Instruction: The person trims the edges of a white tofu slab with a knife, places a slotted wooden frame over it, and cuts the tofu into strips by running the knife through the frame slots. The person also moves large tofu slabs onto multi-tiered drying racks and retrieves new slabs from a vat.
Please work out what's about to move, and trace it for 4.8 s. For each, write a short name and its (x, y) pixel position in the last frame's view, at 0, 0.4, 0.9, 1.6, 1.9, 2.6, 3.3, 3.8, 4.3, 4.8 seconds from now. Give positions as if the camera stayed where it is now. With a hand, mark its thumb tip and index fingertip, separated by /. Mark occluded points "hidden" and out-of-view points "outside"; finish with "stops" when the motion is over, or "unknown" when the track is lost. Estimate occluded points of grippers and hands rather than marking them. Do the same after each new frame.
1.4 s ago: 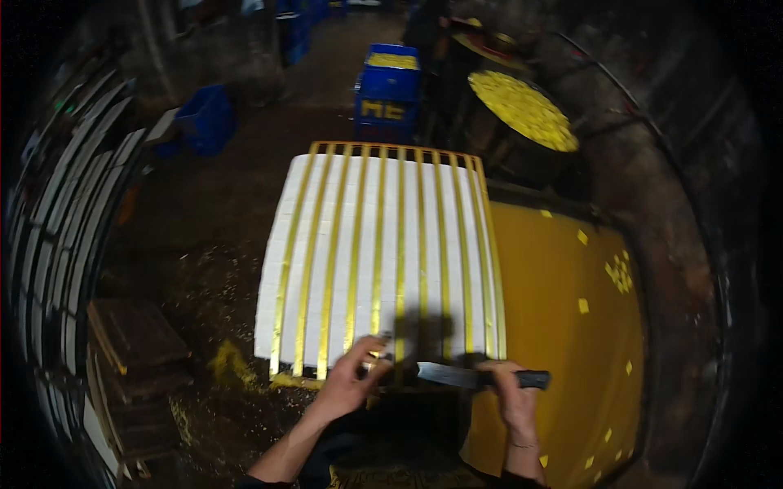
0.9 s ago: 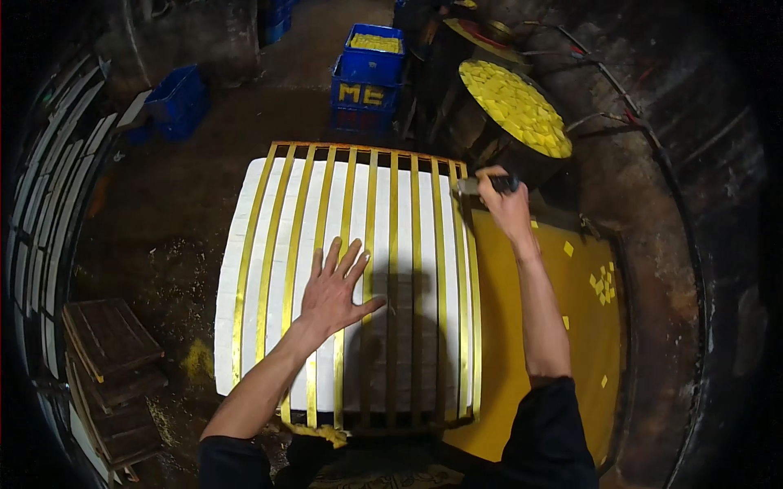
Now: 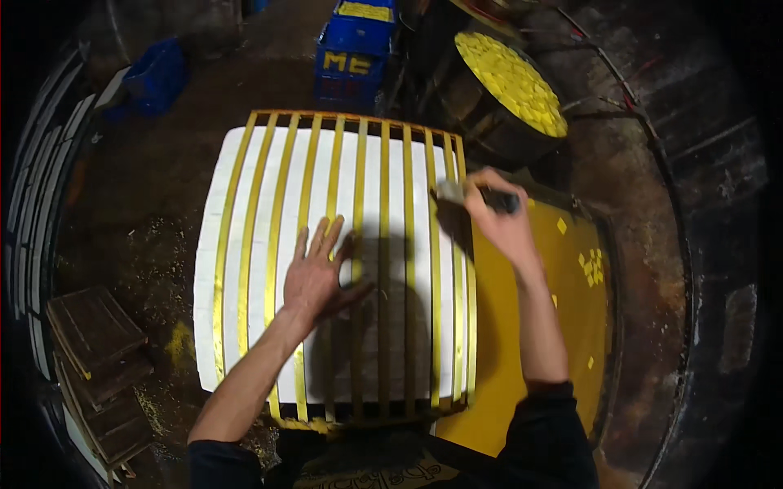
black-handled knife: (475, 196) (457, 333) (437, 162) (406, 166) (403, 402) (379, 401) (341, 402) (298, 245) (301, 108) (262, 336)
left hand: (361, 286)/(341, 233) (364, 288)/(348, 235) (378, 290)/(361, 232) (374, 276)/(362, 241) (346, 258)/(341, 229) (241, 221)/(239, 195) (249, 221)/(243, 195) (242, 223)/(235, 200) (255, 225)/(249, 199) (246, 224)/(243, 196)
right hand: (470, 217)/(471, 215) (443, 333)/(445, 335) (422, 169)/(426, 169) (394, 180)/(402, 184) (386, 392)/(395, 388) (355, 393)/(363, 386) (324, 408)/(332, 398) (291, 251)/(299, 254) (285, 115)/(297, 113) (248, 333)/(254, 332)

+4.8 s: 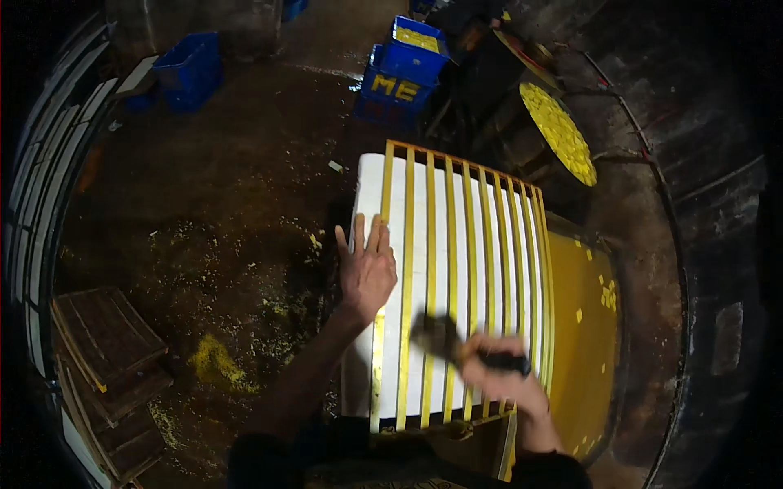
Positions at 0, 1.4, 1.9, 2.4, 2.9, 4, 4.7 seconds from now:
black-handled knife: (475, 356) (414, 151) (395, 193) (371, 457) (382, 444) hidden hidden
yellow slotted cutting frame: (467, 284) (467, 284) (467, 284) (467, 284) (467, 284) (480, 343) (365, 406)
left hand: (387, 252)/(381, 224) (389, 261)/(382, 234) (390, 291)/(373, 256) (348, 354)/(321, 306) (399, 332)/(404, 295) (436, 149)/(500, 207) (311, 436)/(335, 423)
right hand: (458, 356)/(461, 354) (398, 149)/(408, 145) (382, 202)/(396, 198) (368, 464)/(375, 456) (374, 433)/(378, 434) (368, 465)/(356, 445) (358, 418)/(361, 421)

